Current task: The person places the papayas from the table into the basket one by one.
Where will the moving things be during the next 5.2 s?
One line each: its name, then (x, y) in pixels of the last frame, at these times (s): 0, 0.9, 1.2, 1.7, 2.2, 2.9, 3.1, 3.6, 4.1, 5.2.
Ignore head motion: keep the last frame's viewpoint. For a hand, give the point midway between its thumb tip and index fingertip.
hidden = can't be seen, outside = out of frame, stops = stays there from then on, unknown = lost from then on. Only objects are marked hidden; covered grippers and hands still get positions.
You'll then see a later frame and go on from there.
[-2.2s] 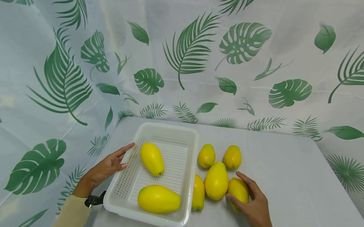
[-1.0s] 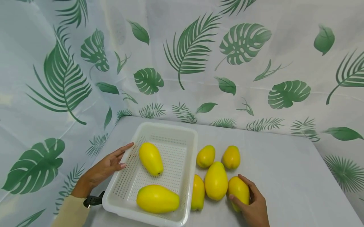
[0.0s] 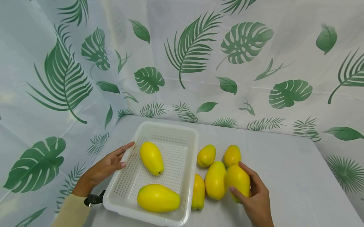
yellow papaya: (238, 182) (223, 176) (217, 174) (207, 171) (199, 171) (189, 173) (187, 173) (182, 173) (178, 173) (173, 180)
right hand: (239, 172) (224, 166) (219, 165) (208, 164) (199, 165) (189, 167) (187, 167) (182, 168) (177, 169) (172, 175)

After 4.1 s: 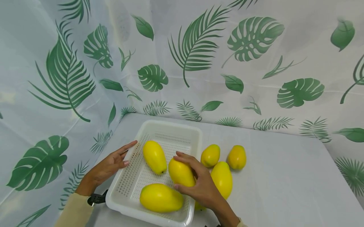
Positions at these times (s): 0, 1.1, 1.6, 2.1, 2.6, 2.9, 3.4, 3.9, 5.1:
yellow papaya: (181, 173) (176, 180) stops
right hand: (181, 169) (175, 176) (186, 170) (213, 163) (220, 166) (220, 169) (219, 172) (220, 173) (224, 169)

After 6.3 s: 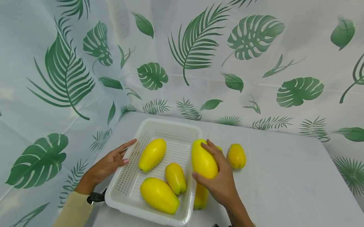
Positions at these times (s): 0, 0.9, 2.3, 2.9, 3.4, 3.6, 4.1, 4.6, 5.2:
large yellow papaya: (204, 161) (194, 156) (182, 152) (181, 152) (180, 152) (180, 152) (178, 154) (174, 150) (174, 150)
right hand: (203, 157) (192, 155) (181, 152) (180, 153) (179, 153) (178, 152) (179, 152) (191, 149) (208, 158)

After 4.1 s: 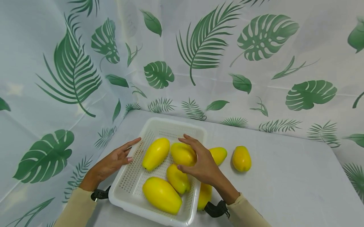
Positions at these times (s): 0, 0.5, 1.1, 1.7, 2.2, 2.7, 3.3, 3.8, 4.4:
yellow papaya: (205, 194) (205, 194) (205, 194) (205, 194) (205, 194) (205, 191) (206, 190) (214, 185) (217, 176)
right hand: (184, 152) (197, 150) (214, 160) (212, 173) (209, 178) (203, 182) (205, 181) (215, 176) (218, 167)

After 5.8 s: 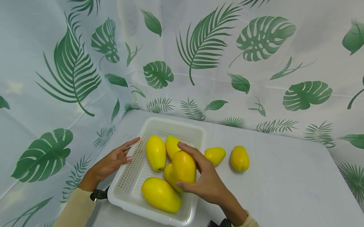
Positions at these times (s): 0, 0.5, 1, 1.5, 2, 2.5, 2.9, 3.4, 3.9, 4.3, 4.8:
yellow papaya: (184, 169) (174, 170) (169, 171) (159, 172) (152, 174) (148, 175) (145, 175) (139, 182) (136, 184) stops
right hand: (184, 162) (172, 165) (166, 167) (156, 169) (148, 170) (144, 171) (141, 170) (140, 171) (151, 164) (170, 148) (188, 139)

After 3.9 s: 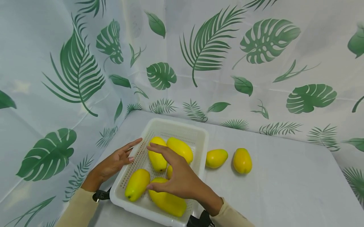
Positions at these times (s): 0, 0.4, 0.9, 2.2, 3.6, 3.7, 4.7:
right hand: (154, 165) (173, 149) (190, 141) (211, 138) (217, 150) (217, 152) (216, 160)

